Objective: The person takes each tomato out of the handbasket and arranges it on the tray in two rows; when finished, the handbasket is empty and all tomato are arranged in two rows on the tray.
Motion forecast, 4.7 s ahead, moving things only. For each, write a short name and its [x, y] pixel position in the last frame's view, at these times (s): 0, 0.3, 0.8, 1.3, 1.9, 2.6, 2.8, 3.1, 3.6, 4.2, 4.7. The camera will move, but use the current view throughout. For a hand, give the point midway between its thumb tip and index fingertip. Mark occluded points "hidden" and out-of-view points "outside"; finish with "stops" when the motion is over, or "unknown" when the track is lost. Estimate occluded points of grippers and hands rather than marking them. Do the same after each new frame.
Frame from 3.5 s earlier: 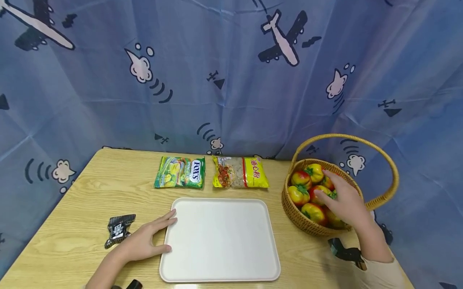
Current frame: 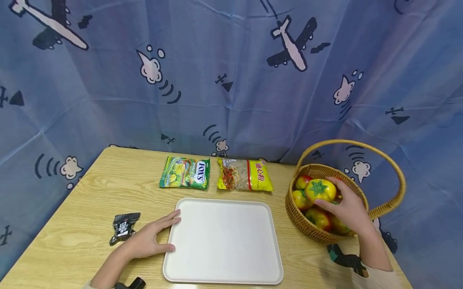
yellow-red tomato: [320, 191] [300, 197] [266, 193] [234, 189] [210, 194] [201, 205] stops
right hand: [327, 187] [308, 193] [273, 191] [242, 186] [219, 190] [209, 201] [209, 202] [209, 201] [211, 200] [230, 189] [261, 179]

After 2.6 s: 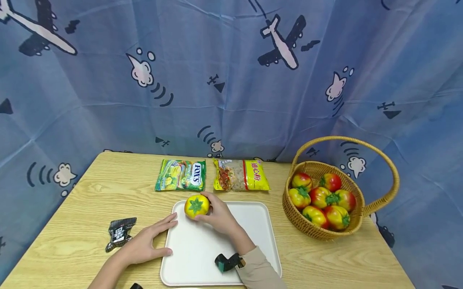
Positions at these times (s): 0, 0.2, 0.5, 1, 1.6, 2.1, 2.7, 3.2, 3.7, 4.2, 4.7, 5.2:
right hand: [206, 203] [205, 203] [205, 203] [207, 202] [226, 190] [256, 178] [295, 172] [316, 167] [328, 164] [334, 170] [334, 177] [333, 178]

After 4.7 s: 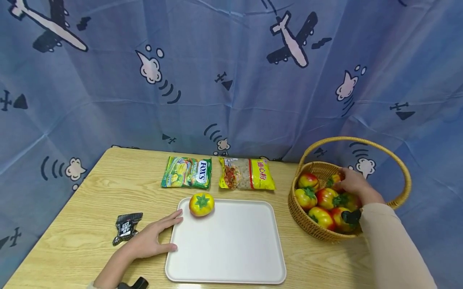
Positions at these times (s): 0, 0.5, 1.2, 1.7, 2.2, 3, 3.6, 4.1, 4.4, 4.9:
yellow-red tomato: [335, 181] [334, 181] [335, 179] [339, 173] [329, 174] [290, 179] [251, 187] [235, 192] [230, 201] [224, 204]
right hand: [342, 178] [341, 180] [343, 177] [345, 172] [334, 171] [297, 176] [259, 183] [243, 190] [238, 198] [233, 201]

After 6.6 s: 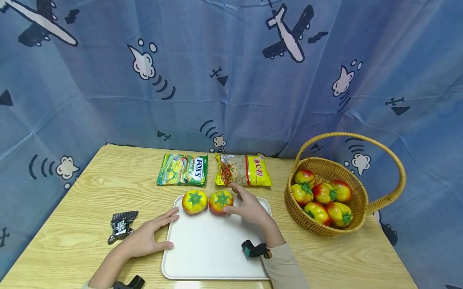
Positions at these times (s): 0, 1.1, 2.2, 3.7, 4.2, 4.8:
yellow-red tomato: [341, 191] [341, 191] [341, 191] [336, 187] [338, 182] [343, 176]
right hand: [234, 194] [289, 175] [341, 170] [341, 189] [345, 181] [347, 174]

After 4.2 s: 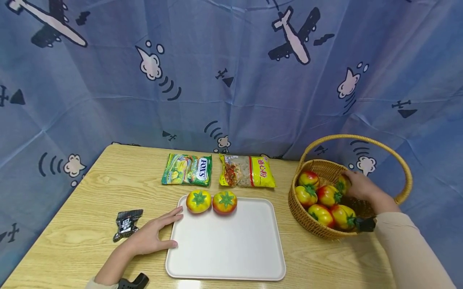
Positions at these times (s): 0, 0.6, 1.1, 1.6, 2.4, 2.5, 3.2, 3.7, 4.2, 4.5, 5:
yellow-red tomato: [343, 185] [347, 178] [338, 181] [311, 182] [266, 190] [263, 191] [249, 203] stops
right hand: [350, 184] [351, 176] [341, 177] [316, 178] [275, 187] [271, 188] [257, 199] [256, 199] [258, 199] [263, 195] [280, 187]

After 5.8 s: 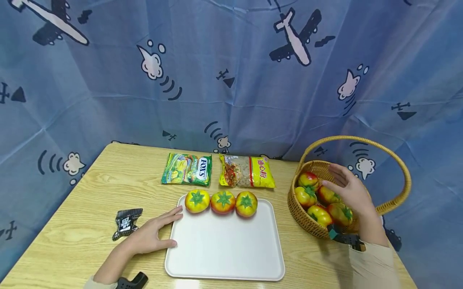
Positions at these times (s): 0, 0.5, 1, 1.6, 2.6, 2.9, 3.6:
yellow-red tomato: [329, 194] [329, 194] [329, 194] [330, 193] [335, 186] [336, 185] [319, 183]
right hand: [334, 171] [340, 175] [339, 185] [336, 191] [338, 183] [342, 181] [326, 179]

